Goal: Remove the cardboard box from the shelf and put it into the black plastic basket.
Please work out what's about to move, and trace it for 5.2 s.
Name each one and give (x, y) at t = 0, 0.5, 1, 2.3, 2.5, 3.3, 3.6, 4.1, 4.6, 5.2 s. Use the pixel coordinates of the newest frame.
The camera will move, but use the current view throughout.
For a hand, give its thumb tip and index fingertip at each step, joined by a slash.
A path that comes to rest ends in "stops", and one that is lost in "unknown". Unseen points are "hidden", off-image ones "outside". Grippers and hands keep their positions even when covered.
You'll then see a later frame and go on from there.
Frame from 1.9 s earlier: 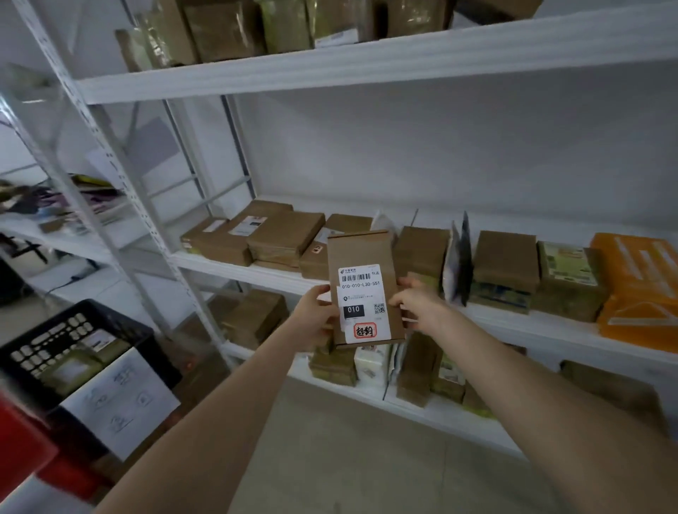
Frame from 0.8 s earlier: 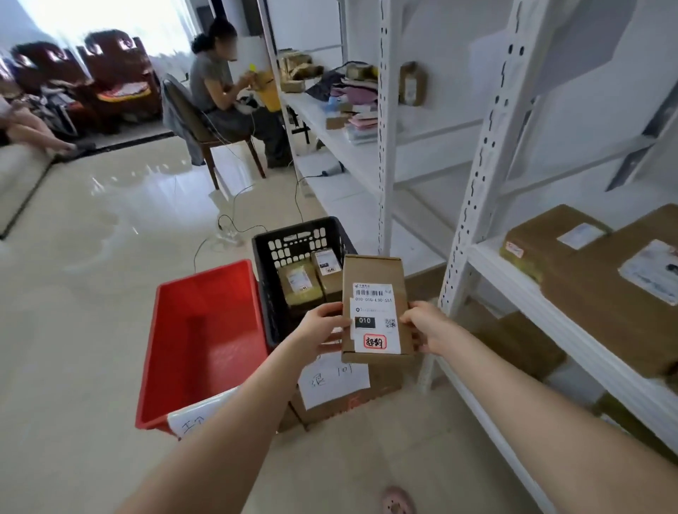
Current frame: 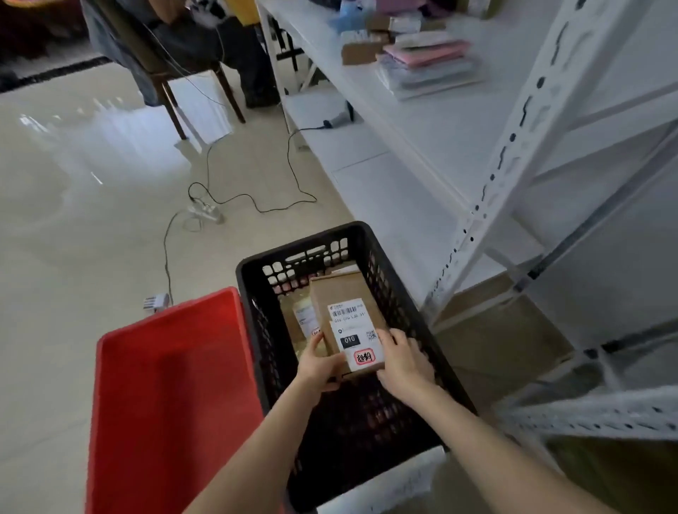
flat cardboard box with 010 label: (349, 322) (358, 301) (357, 294) hidden hidden hidden hidden hidden hidden hidden
left hand: (345, 356)/(325, 331) (359, 330)/(348, 307) (350, 335)/(349, 309) unknown
right hand: (382, 368)/(377, 329) (372, 370)/(362, 326) (388, 366)/(384, 327) unknown

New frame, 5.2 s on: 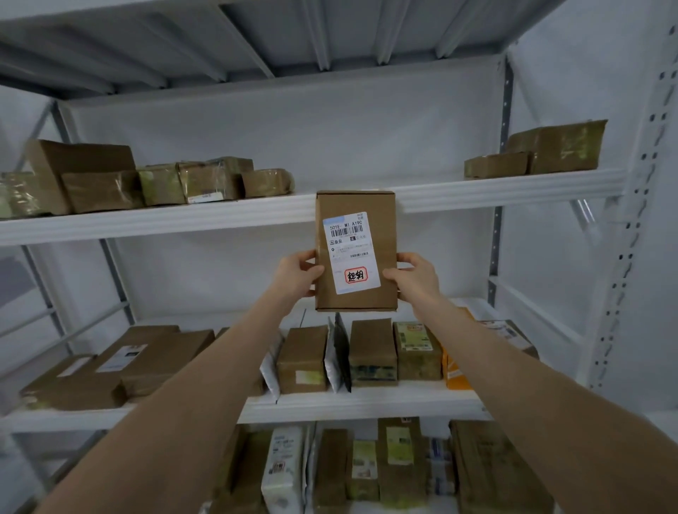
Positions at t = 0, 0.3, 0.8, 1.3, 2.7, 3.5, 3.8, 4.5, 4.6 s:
flat cardboard box with blue-white label: (356, 251) (337, 284) (222, 363) (17, 442) outside outside outside outside outside
left hand: (321, 266)/(318, 250) (302, 299)/(296, 279) (199, 386)/(189, 368) outside outside outside outside outside/(12, 448) (19, 455)/(45, 430)
right hand: (383, 272)/(391, 258) (369, 291)/(373, 288) (261, 367)/(265, 359) (80, 438)/(83, 428) outside outside outside (22, 455)/(40, 433) (57, 442)/(71, 418)

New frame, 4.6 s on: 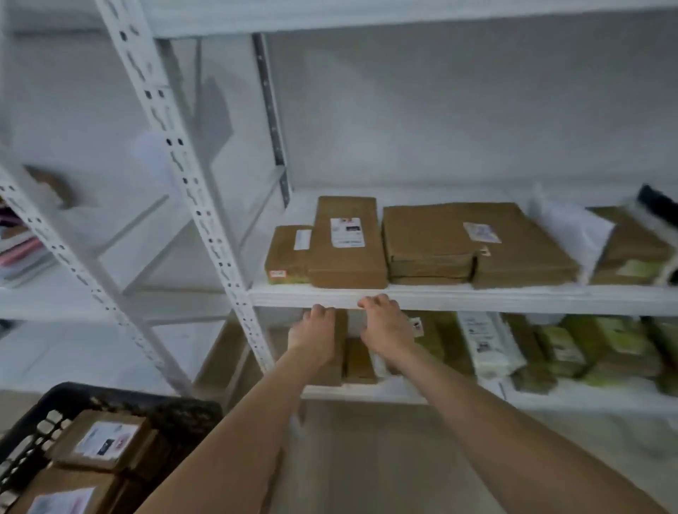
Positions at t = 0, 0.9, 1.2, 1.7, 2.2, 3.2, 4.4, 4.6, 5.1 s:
left hand: (324, 335)/(329, 310) outside outside outside outside outside outside outside outside
right hand: (361, 324)/(358, 299) outside outside outside outside outside outside outside outside

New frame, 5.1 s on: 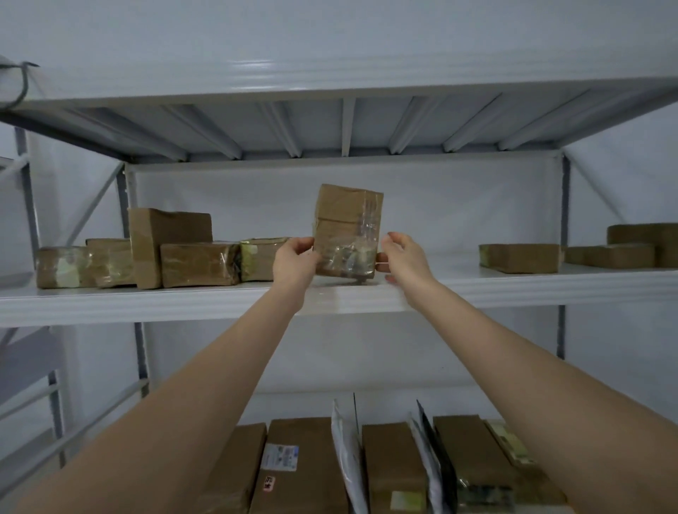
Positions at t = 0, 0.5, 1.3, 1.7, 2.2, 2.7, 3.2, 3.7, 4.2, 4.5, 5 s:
tape-wrapped printed cardboard box: (347, 232) (392, 256) (409, 362) (400, 431) (433, 234) (405, 236) (399, 254) stops
small yellow-taped box with 060 label: (261, 260) (261, 260) (261, 260) (261, 260) (261, 260) (261, 260) (261, 260) (267, 257) (290, 228) (315, 228) (311, 221)
left hand: (317, 257)/(314, 244) (355, 229)/(365, 243) (385, 352)/(367, 339) (388, 392)/(376, 382) (389, 229)/(385, 222) (389, 227)/(388, 225) (299, 220)/(291, 198) (241, 227)/(237, 211) (267, 238)/(259, 225) (291, 246)/(288, 225) (290, 234)/(291, 207)
right hand: (385, 235)/(384, 237) (427, 293)/(430, 286) (439, 386)/(433, 370) (443, 434)/(420, 403) (463, 254)/(459, 251) (420, 239)/(429, 221) (369, 225)/(379, 198) (291, 251)/(278, 236) (311, 244)/(312, 237) (336, 253)/(340, 242) (324, 233)/(326, 225)

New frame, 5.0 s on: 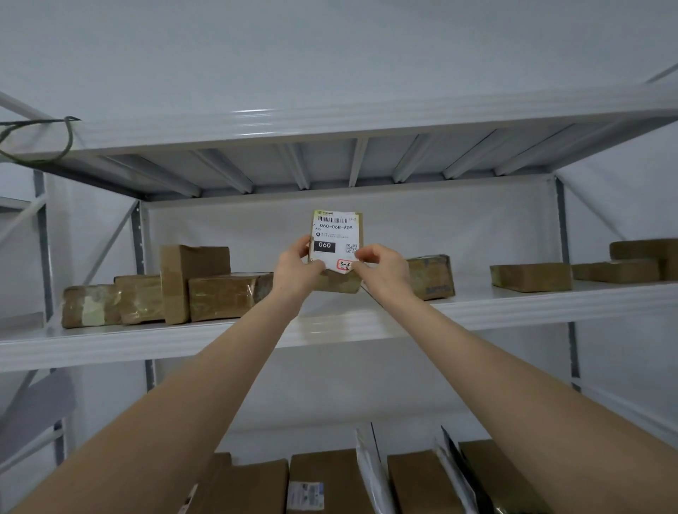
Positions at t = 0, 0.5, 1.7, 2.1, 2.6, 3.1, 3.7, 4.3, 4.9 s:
small yellow-taped box with 060 label: (337, 250) (343, 288) (375, 281) stops
long cardboard box with torn label: (229, 297) (229, 297) (256, 294) (262, 286) (286, 280) (303, 357) outside outside outside
left hand: (320, 264)/(319, 238) (307, 271)/(314, 252) (222, 266)/(225, 271) (228, 284)/(228, 280) (247, 325)/(246, 310) (265, 394)/(256, 384) outside outside outside
right hand: (352, 261)/(353, 254) (331, 279)/(336, 261) (274, 295)/(280, 274) (282, 276)/(286, 285) (311, 332)/(312, 320) (311, 402)/(331, 384) outside outside outside

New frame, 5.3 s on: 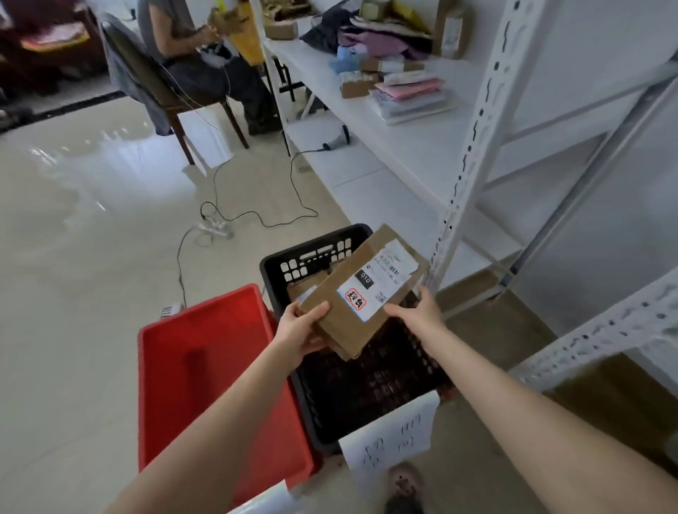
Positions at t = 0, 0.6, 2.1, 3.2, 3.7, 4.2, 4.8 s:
long cardboard box with torn label: (363, 290) (352, 343) (371, 364) hidden hidden hidden hidden
left hand: (330, 305)/(315, 303) (328, 330)/(312, 321) (354, 351)/(366, 316) unknown
right hand: (382, 306)/(410, 285) (373, 338)/(391, 316) (397, 359)/(404, 327) unknown

